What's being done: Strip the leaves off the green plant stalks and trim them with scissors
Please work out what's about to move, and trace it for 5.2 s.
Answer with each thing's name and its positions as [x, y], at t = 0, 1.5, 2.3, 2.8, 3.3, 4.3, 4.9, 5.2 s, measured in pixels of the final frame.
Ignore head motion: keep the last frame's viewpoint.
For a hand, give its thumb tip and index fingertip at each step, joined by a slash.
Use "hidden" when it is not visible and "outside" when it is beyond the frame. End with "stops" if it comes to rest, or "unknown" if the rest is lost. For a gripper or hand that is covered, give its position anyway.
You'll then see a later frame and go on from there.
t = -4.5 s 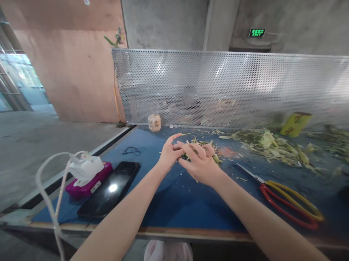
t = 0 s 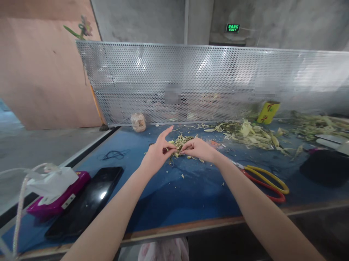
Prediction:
left hand: [177, 150]/[172, 128] [172, 143]/[160, 132] [172, 146]/[160, 136] [172, 144]/[160, 135] [172, 143]/[161, 135] [175, 150]/[166, 139] [173, 144]/[163, 134] [173, 142]/[162, 132]
right hand: [181, 153]/[180, 156] [176, 149]/[178, 155] [174, 158]/[168, 158] [174, 147]/[174, 149] [181, 144]/[172, 144] [178, 157]/[174, 160] [177, 144]/[175, 145] [176, 145]/[177, 145]

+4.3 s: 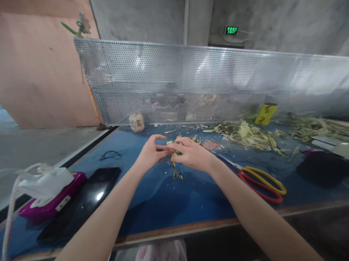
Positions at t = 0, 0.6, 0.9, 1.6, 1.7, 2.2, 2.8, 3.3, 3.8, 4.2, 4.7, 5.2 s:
left hand: [174, 151]/[165, 139] [171, 144]/[161, 134] [172, 142]/[161, 133] [173, 145]/[163, 134] [173, 145]/[163, 134] [171, 148]/[167, 135] [173, 147]/[170, 144] [172, 148]/[170, 143] [173, 149]/[171, 141] [171, 147]/[167, 139] [171, 148]/[168, 136] [170, 146]/[165, 134]
right hand: [176, 157]/[172, 160] [175, 144]/[174, 146] [175, 146]/[176, 145] [177, 146]/[180, 145] [176, 146]/[181, 142] [175, 147]/[180, 142] [176, 151]/[179, 147] [176, 151]/[179, 149] [176, 152]/[180, 147] [184, 147]/[181, 143] [176, 149]/[176, 149] [175, 150]/[175, 151]

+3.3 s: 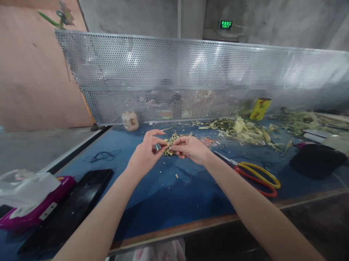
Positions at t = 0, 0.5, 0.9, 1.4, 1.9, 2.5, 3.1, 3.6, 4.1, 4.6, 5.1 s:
left hand: [166, 147]/[164, 142] [166, 148]/[164, 140] [164, 146]/[161, 138] [165, 147]/[161, 135] [164, 145]/[157, 132] [163, 145]/[153, 133] [165, 141]/[150, 133] [166, 140]/[150, 132] [166, 144]/[155, 134] [167, 147]/[166, 146] [169, 149]/[164, 144]
right hand: [170, 150]/[173, 148] [170, 151]/[174, 145] [178, 146]/[176, 142] [170, 148]/[171, 148] [169, 149]/[169, 150] [168, 146]/[170, 147] [172, 139]/[174, 141] [174, 137]/[175, 133] [172, 141]/[172, 137] [171, 151]/[172, 144] [172, 148]/[172, 147]

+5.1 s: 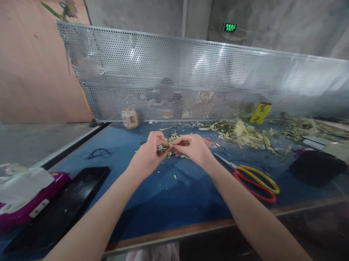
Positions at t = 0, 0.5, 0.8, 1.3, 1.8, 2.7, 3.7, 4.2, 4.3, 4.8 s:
left hand: [169, 149]/[164, 144] [168, 145]/[158, 136] [169, 146]/[158, 135] [168, 141]/[153, 132] [169, 143]/[155, 133] [167, 143]/[155, 134] [164, 144]/[156, 135] [166, 147]/[158, 137] stops
right hand: [172, 148]/[172, 147] [174, 144]/[172, 143] [174, 143]/[173, 139] [184, 128]/[183, 129] [177, 141]/[174, 143] [171, 149]/[167, 146] [173, 146]/[172, 148] [175, 144]/[171, 145] [174, 145]/[170, 145] [175, 145]/[167, 141]

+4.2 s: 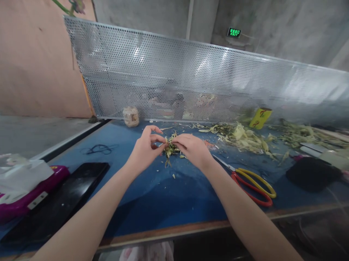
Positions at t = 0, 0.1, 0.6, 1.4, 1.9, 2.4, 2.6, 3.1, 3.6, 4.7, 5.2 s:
left hand: [166, 146]/[159, 135] [167, 146]/[160, 135] [168, 144]/[159, 134] [167, 145]/[159, 134] [168, 144]/[159, 134] [170, 144]/[160, 130] [169, 144]/[159, 130] [169, 145]/[160, 132] [170, 145]/[160, 130] [170, 147]/[161, 131] [171, 146]/[161, 128]
right hand: [175, 144]/[171, 144] [175, 144]/[170, 145] [175, 144]/[167, 140] [176, 145]/[166, 138] [176, 146]/[168, 128] [175, 145]/[172, 126] [175, 146]/[172, 127] [178, 148]/[171, 128] [175, 145]/[173, 126] [174, 144]/[177, 129] [174, 145]/[177, 130]

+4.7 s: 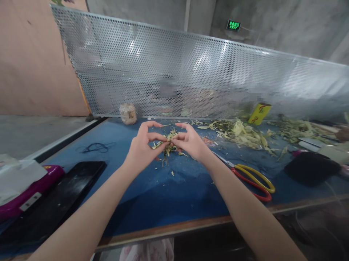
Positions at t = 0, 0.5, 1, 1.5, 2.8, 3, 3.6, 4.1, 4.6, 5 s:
left hand: [167, 144]/[159, 128] [169, 143]/[158, 124] [168, 146]/[161, 126] [168, 146]/[162, 127] [167, 142]/[157, 127] [168, 142]/[156, 128] [164, 138]/[150, 127] [167, 140]/[153, 129] [167, 143]/[157, 132] [168, 144]/[159, 133]
right hand: [172, 141]/[175, 125] [172, 142]/[175, 127] [172, 143]/[175, 127] [172, 143]/[174, 128] [172, 138]/[170, 142] [169, 143]/[170, 144] [172, 151]/[174, 154] [177, 148]/[172, 150] [171, 146]/[170, 142] [173, 147]/[170, 148]

